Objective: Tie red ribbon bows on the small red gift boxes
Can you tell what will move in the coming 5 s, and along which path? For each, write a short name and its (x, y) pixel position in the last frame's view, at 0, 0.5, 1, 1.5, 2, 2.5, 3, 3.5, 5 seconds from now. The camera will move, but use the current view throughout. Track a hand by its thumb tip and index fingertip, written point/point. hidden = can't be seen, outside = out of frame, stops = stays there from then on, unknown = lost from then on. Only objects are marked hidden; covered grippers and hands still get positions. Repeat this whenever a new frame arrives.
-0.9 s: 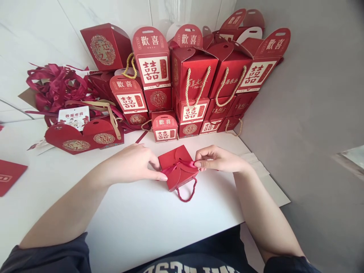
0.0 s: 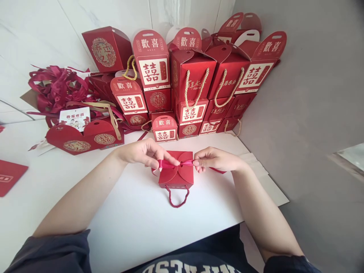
red satin bow ribbon: (180, 164) (174, 165) (168, 166) (171, 163) (172, 163) (172, 162) (178, 161) (181, 166) (178, 162)
left hand: (159, 169)/(158, 170) (174, 163)/(178, 160) (176, 170)/(181, 164) (178, 165)/(169, 158) (176, 159)/(167, 157) (177, 167)/(171, 159) (173, 158)/(175, 162) (175, 161)/(177, 165) (177, 164)/(170, 159)
right hand: (195, 165)/(199, 171) (200, 165)/(201, 168) (177, 163)/(169, 161) (177, 157)/(178, 159) (179, 160)/(178, 162) (179, 163)/(178, 164) (182, 163)/(182, 163) (182, 162)/(178, 162) (183, 163)/(187, 164)

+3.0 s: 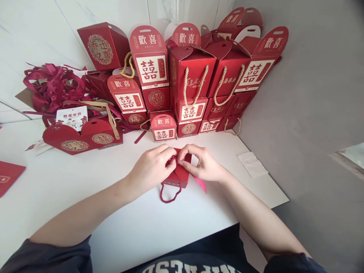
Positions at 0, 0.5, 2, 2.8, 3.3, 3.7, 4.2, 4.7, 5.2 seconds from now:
small red gift box with red cord handle: (177, 171) (177, 170) (173, 169) (178, 166) (180, 167) (179, 167) (179, 172) (170, 159) (171, 161)
red satin bow ribbon: (177, 161) (180, 166) (177, 162) (178, 161) (180, 163) (180, 162) (177, 169) (171, 152) (173, 156)
left hand: (172, 158)/(174, 162) (174, 161)/(176, 165) (176, 164)/(169, 159) (160, 161)/(156, 163) (162, 170)/(168, 168) (164, 161)/(165, 164) (173, 156)/(160, 165) (168, 152)/(156, 158) (169, 157)/(158, 158)
right hand: (181, 163)/(181, 163) (181, 162)/(177, 162) (182, 163)/(186, 164) (193, 157)/(200, 160) (194, 146)/(196, 150) (191, 155)/(193, 157) (197, 168)/(209, 190) (187, 156)/(188, 165) (197, 166)/(201, 175)

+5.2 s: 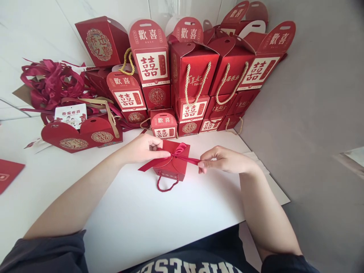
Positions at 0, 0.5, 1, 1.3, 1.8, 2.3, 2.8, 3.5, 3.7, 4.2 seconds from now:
small red gift box with red cord handle: (171, 161) (178, 172) (178, 173) (176, 172) (177, 171) (177, 172) (170, 165) (171, 164) (172, 165) (175, 156)
red satin bow ribbon: (173, 155) (176, 169) (177, 170) (176, 168) (178, 165) (179, 157) (171, 160) (172, 160) (172, 160) (185, 159)
left hand: (169, 156)/(157, 157) (175, 177)/(171, 170) (175, 178)/(167, 169) (175, 176)/(165, 169) (173, 158)/(156, 161) (172, 152)/(154, 158) (167, 149)/(151, 155) (170, 152)/(152, 159) (170, 149)/(157, 159) (168, 151)/(153, 159)
right hand: (197, 166)/(201, 175) (194, 147)/(191, 154) (183, 168)/(187, 168) (186, 165)/(194, 172) (187, 159)/(199, 166) (193, 155)/(204, 162) (197, 146)/(201, 162) (193, 167)/(205, 174) (199, 149)/(204, 156) (156, 185)/(150, 171)

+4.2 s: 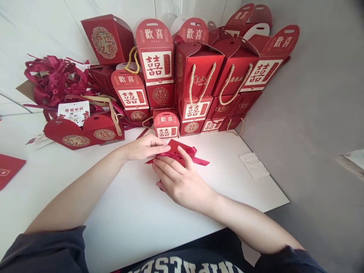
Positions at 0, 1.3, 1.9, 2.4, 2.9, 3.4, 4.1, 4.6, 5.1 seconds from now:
small red gift box with red cord handle: (178, 154) (179, 167) (180, 168) (180, 168) (179, 169) (177, 168) (175, 167) stops
red satin bow ribbon: (188, 157) (181, 164) (181, 166) (180, 165) (178, 165) (176, 164) (175, 161) (173, 156) (174, 159)
left hand: (171, 149)/(156, 157) (181, 162)/(159, 157) (182, 165)/(178, 162) (182, 164)/(177, 163) (181, 164)/(177, 163) (163, 163)/(163, 159) (166, 157)/(154, 161) (162, 149)/(165, 149) (155, 157)/(164, 162)
right hand: (159, 183)/(153, 169) (199, 147)/(191, 146) (187, 154)/(192, 162) (184, 155)/(195, 161) (186, 149)/(183, 153) (189, 152)/(190, 159) (187, 153)/(192, 162) (188, 152)/(191, 159) (187, 152)/(191, 159)

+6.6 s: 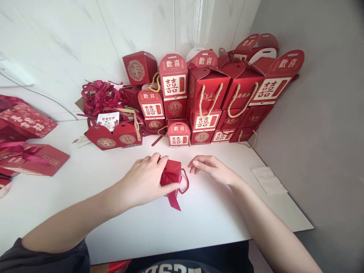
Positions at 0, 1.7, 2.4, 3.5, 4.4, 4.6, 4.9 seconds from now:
small red double-happiness box with gold cord: (179, 135) (179, 135) (180, 149) (188, 163) (184, 153) (183, 152) (183, 156)
right hand: (194, 163)/(190, 170) (189, 169)/(189, 175) (199, 157)/(196, 159) (195, 175)/(187, 162) (194, 167)/(189, 154) (195, 166)/(189, 162) (197, 159)/(191, 153)

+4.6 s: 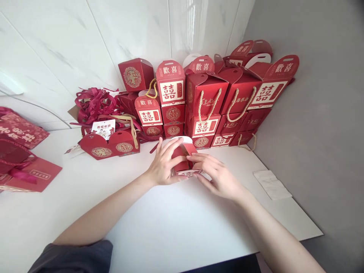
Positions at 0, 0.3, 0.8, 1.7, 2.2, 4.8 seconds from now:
loose dark red ribbon strip: (154, 149) (154, 149) (154, 149) (154, 149) (159, 141) hidden
left hand: (188, 177)/(187, 160) (187, 173)/(182, 145) (183, 165)/(181, 148) (158, 147)/(159, 132) (154, 145)/(155, 143) (121, 86)/(119, 83)
right hand: (197, 174)/(191, 171) (199, 167)/(192, 160) (196, 164)/(192, 154) stops

